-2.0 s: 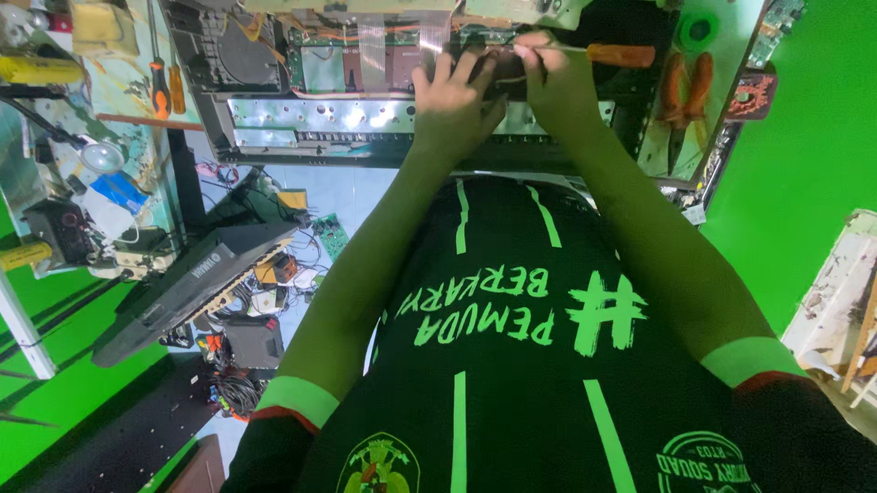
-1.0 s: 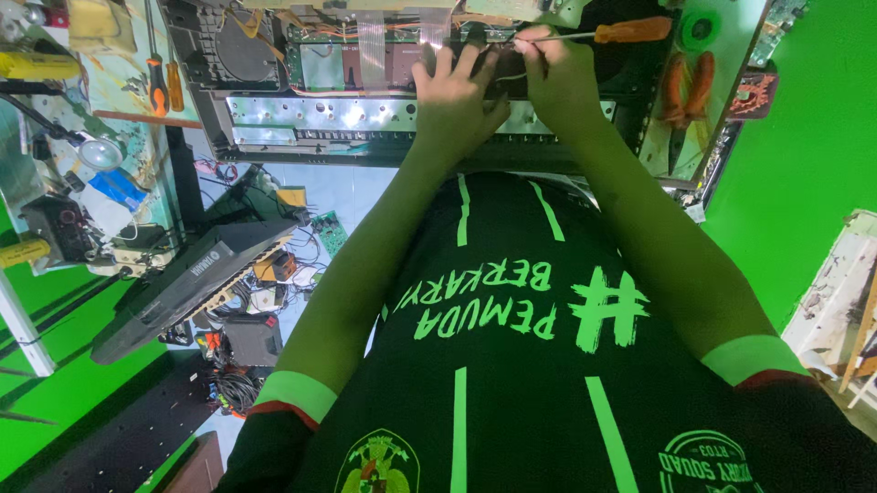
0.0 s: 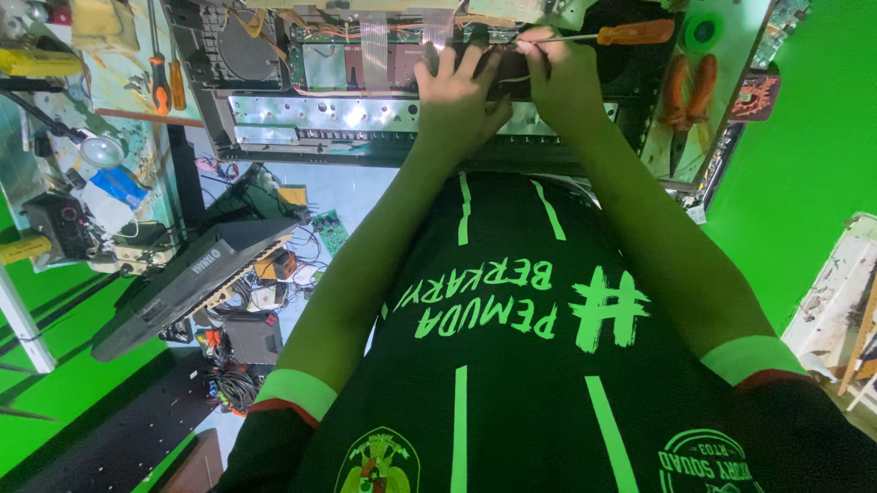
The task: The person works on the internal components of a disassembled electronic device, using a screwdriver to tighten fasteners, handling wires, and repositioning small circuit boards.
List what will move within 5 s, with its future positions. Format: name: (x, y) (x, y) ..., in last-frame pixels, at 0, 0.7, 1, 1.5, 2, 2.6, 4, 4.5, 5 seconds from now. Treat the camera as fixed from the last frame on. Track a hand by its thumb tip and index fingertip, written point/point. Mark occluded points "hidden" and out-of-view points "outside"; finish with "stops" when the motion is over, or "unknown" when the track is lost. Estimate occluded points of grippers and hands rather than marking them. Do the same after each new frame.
orange-handled screwdriver: (608, 34) (571, 34) (566, 42) (538, 44) (531, 26) (514, 31) (517, 29) (515, 36) (500, 28)
left hand: (507, 101)/(495, 50) (509, 96)/(498, 48) (508, 98)/(498, 50) (496, 79)/(491, 37) (522, 42)/(532, 16) (502, 55)/(509, 9) (516, 35)/(523, 9) (509, 40)/(517, 13) (506, 36)/(514, 18)
right hand: (524, 43)/(521, 40) (517, 43)/(512, 47) (515, 45)/(512, 46) (507, 51)/(510, 57) (549, 33)/(541, 24) (504, 47)/(508, 12) (511, 28)/outside (507, 39)/(498, 1) (518, 32)/(501, 13)

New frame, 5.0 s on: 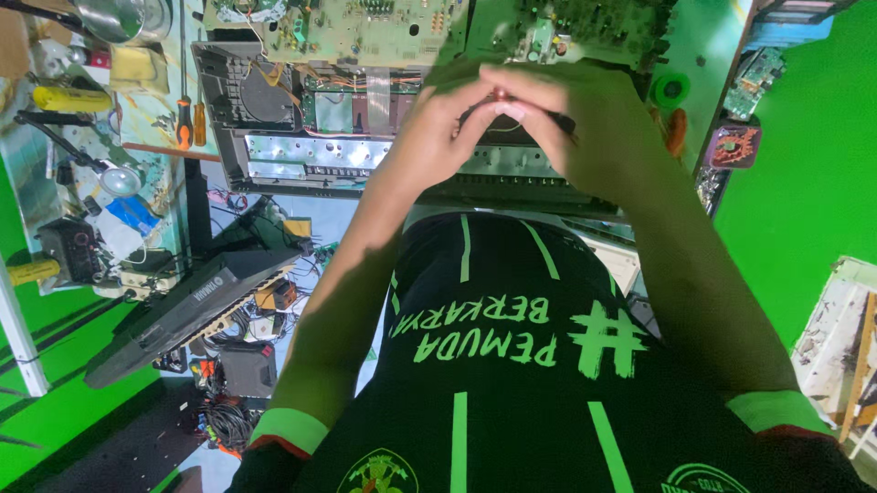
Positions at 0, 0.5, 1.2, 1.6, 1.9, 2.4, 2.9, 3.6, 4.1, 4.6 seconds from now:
orange-handled screwdriver: (502, 97) (498, 96) (496, 94) (406, 59) (419, 130) hidden hidden hidden hidden hidden
left hand: (506, 104)/(513, 89) (497, 111)/(493, 75) (495, 100)/(497, 70) (417, 70)/(422, 48) (406, 129)/(393, 111) (447, 179)/(444, 172) (475, 174)/(468, 177) (468, 66)/(467, 48) outside outside
right hand: (517, 102)/(502, 86) (512, 92)/(490, 79) (510, 94)/(492, 70) (518, 113)/(506, 80) (534, 155)/(523, 148) (544, 181)/(539, 168) (529, 173)/(534, 166) (512, 72)/(521, 60) outside outside

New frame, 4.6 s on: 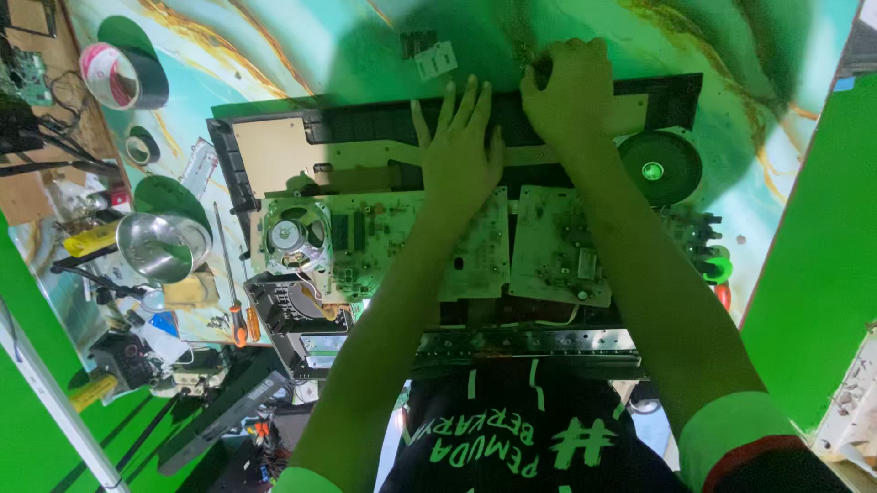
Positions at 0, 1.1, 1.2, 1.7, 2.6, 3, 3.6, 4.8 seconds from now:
left hand: (494, 131)/(483, 84) (475, 279)/(494, 259) (485, 319)/(502, 302) (489, 367)/(500, 351) (501, 334)/(502, 300) (508, 336)/(506, 302) stops
right hand: (526, 66)/(542, 61) (588, 265)/(599, 253) (579, 305)/(583, 290) (581, 341)/(580, 326) (527, 280)/(521, 273) (522, 281)/(523, 274) (522, 286)/(518, 281) (524, 284)/(522, 275)

